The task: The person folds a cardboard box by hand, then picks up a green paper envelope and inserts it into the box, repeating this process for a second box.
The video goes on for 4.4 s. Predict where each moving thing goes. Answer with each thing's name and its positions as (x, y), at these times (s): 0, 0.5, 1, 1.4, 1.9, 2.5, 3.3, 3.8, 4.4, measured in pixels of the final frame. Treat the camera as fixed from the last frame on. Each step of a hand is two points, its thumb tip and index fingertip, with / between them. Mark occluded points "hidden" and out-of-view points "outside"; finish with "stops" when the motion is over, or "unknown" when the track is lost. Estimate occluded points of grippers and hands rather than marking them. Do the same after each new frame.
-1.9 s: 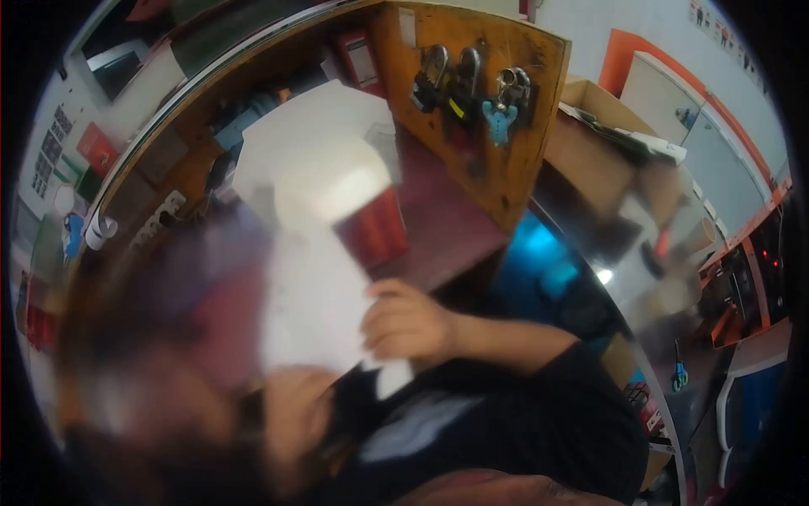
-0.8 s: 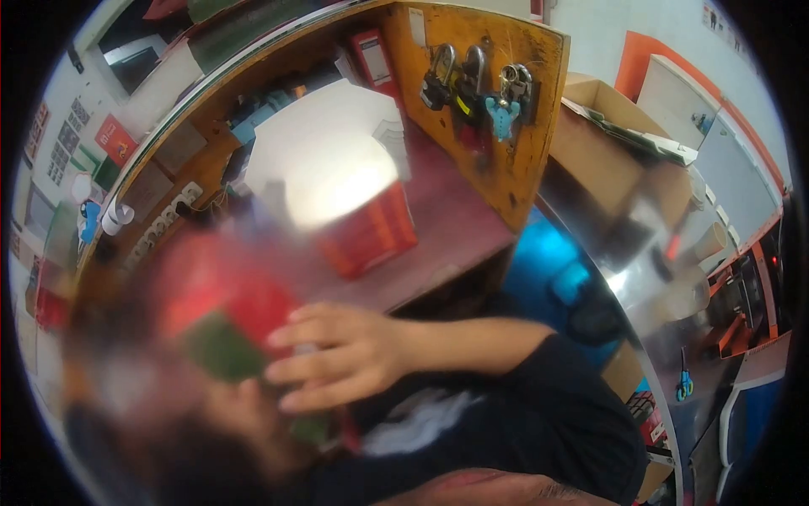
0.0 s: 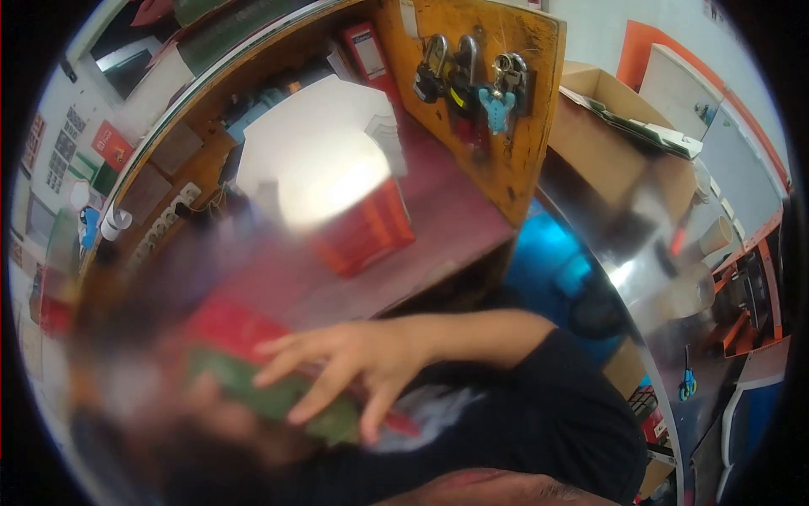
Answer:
red and green paper box with white interior: (259, 367) (257, 331) (290, 302) (296, 307) (282, 306) (269, 289) (285, 301) (264, 239) (330, 129)
left hand: (208, 401)/(201, 337) (259, 378)/(256, 316) (306, 341)/(278, 301) (272, 326)/(301, 305) (302, 328)/(325, 304) (309, 333)/(311, 310) (305, 375)/(290, 384) (353, 322)/(331, 321) (290, 214)/(280, 193)
right hand: (375, 436)/(307, 423) (305, 359)/(284, 341) (337, 373)/(300, 280) (347, 343)/(316, 318) (337, 343)/(320, 312) (336, 352)/(310, 312) (324, 351)/(321, 323) (324, 310)/(326, 246) (380, 112)/(361, 90)

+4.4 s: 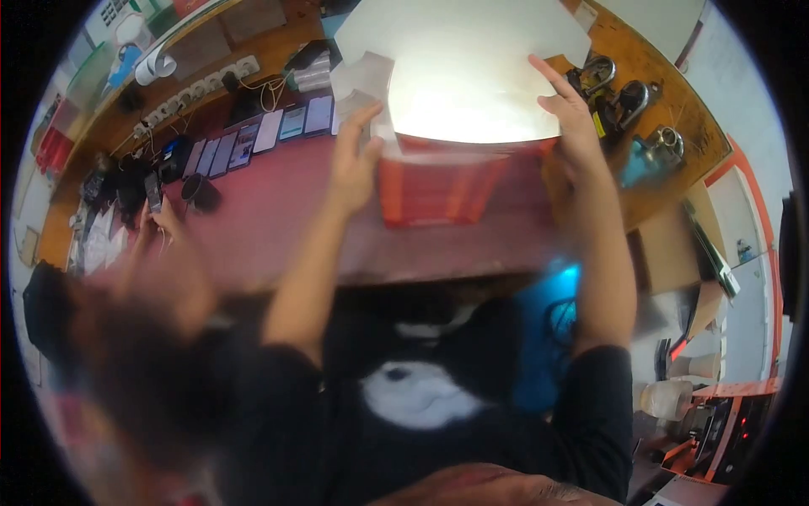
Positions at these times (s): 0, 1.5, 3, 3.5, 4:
red and green paper box with white interior: (468, 76) (415, 83) (429, 113) (454, 81) (454, 81)
stack of nested red paper boxes: (439, 187) (413, 191) (433, 190) (447, 164) (447, 164)
left hand: (381, 140)/(378, 111) (457, 131)/(434, 133) (389, 177)/(365, 118) (420, 160)/(402, 132) (395, 159)/(374, 132)
right hand: (540, 97)/(527, 61) (473, 167)/(462, 146) (585, 204)/(596, 186) (708, 267)/(714, 261) (719, 262)/(718, 261)

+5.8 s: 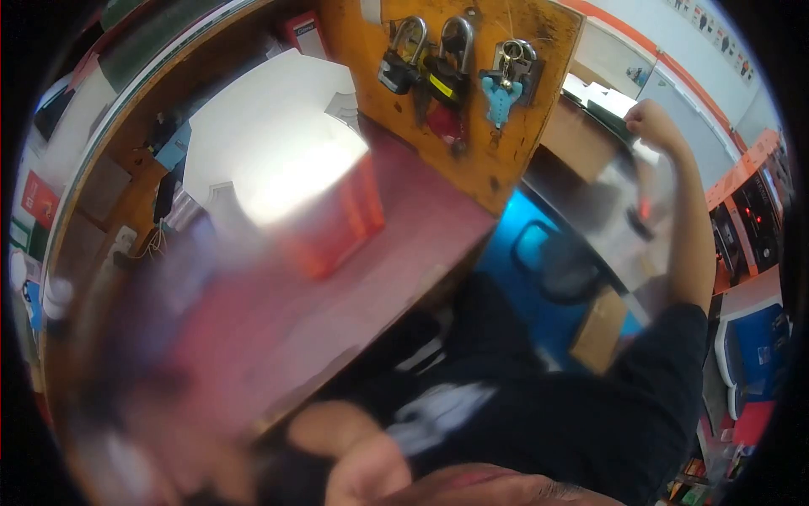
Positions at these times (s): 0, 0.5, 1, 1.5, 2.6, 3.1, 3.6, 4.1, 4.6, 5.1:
red and green paper box with white interior: hidden (612, 109) (614, 101) (641, 37) (400, 405) (422, 390) (368, 383) (355, 435) (334, 405) (371, 397)
left hand: outside (403, 502)/outside (356, 360)/(348, 333) (369, 295)/(360, 295) (388, 471)/(384, 469) (415, 447)/(420, 440) (396, 462)/(369, 423) (417, 456)/(389, 419) (361, 414)/(312, 366) (345, 399)/(350, 356)
right hand: (629, 128)/(631, 122) (625, 115)/(632, 124) (626, 110)/(640, 116) (665, 65)/(668, 81) (445, 414)/(459, 419) (454, 433)/(449, 428) (449, 459)/(439, 473) (431, 435)/(427, 432) (445, 437)/(413, 372) (458, 416)/(420, 395)

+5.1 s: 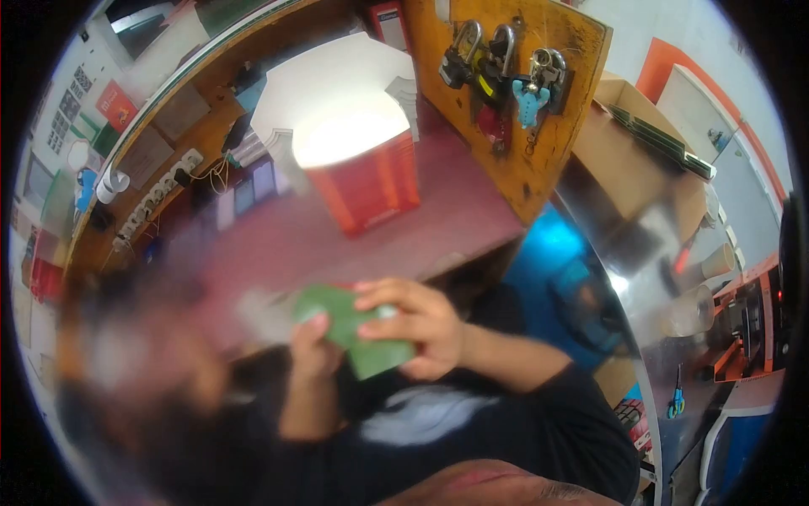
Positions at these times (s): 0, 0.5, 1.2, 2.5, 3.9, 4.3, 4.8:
red and green paper box with white interior: (331, 323) (311, 316) (348, 261) (371, 78) (298, 108) (312, 107) (324, 138)
stack of nested red paper boxes: (367, 186) (367, 186) (367, 186) (365, 185) (343, 210) (348, 207) (351, 215)
left hand: (313, 320)/(334, 289) (337, 325)/(347, 297) (352, 359)/(352, 345) (336, 180)/(308, 154) (349, 133)/(335, 145) (366, 140)/(348, 155) (280, 175)/(279, 145)
right hand: (393, 367)/(365, 330) (379, 335)/(361, 308) (376, 274)/(354, 256) (435, 90)/(420, 55) (372, 177)/(354, 168) (389, 142)/(370, 128) (386, 118)/(373, 105)

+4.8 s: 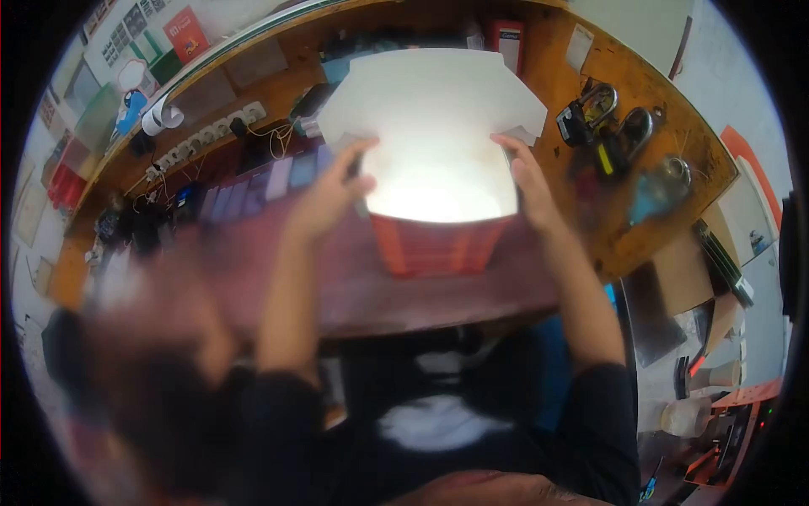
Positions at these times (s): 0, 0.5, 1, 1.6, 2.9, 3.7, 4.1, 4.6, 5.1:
red and green paper box with white interior: (436, 158) (438, 160) (446, 138) (462, 110) stops
red and green paper box with white interior: hidden hidden hidden (721, 259) (399, 219) (433, 364) (416, 346) (387, 363) (370, 367)
stack of nested red paper boxes: (436, 247) (436, 246) (451, 222) (463, 196) stops
left hand: (375, 182)/(376, 142) (380, 194)/(366, 152) (429, 216)/(398, 166) (417, 172)/(382, 135) (420, 308)/(424, 302) (370, 387)/(382, 386) (389, 407)/(380, 402) (352, 389)/(388, 325) (360, 374)/(384, 332)
right hand: (508, 161)/(495, 139) (514, 186)/(519, 155) (737, 275)/(742, 267) (729, 280)/(731, 281) (493, 333)/(480, 326) (451, 435)/(481, 402) (433, 409)/(413, 393) (402, 451)/(398, 445) (402, 452)/(407, 422)

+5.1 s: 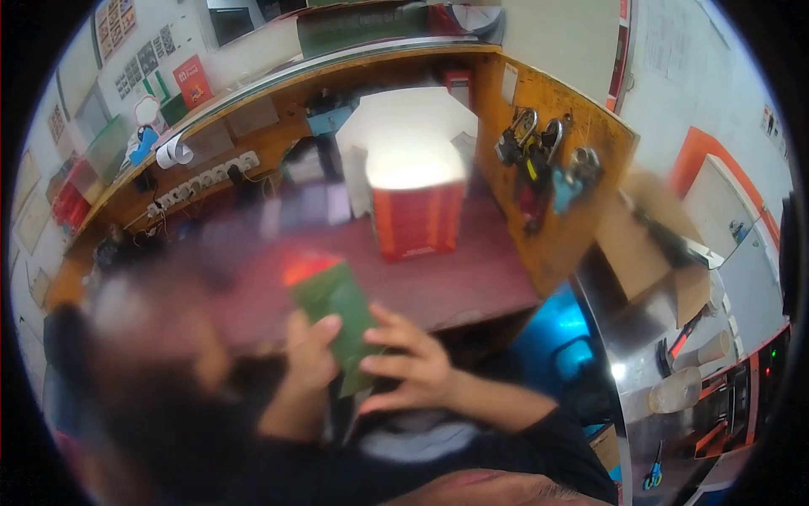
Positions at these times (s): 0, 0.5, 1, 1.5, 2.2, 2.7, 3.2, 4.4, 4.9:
red and green paper box with white interior: (335, 316) (329, 285) (349, 288) (356, 293) (337, 289) (391, 295) (381, 265) (394, 142) (376, 156)
stack of nested red paper boxes: (417, 221) (417, 221) (417, 221) (417, 221) (417, 221) (417, 221) (417, 221) (405, 233) (401, 251)
left hand: (327, 319)/(346, 294) (359, 334)/(370, 293) (372, 316)/(367, 285) (338, 281)/(368, 279) (378, 299)/(392, 283) (369, 352)/(371, 352) (385, 325)/(361, 330) (370, 213)/(355, 196) (408, 213)/(397, 208)
right hand: (364, 406)/(363, 362) (374, 341)/(376, 311) (385, 342)/(397, 267) (421, 345)/(389, 316) (383, 321)/(383, 280) (416, 287)/(403, 265) (398, 318)/(402, 294) (437, 142)/(442, 123) (422, 223)/(418, 198)

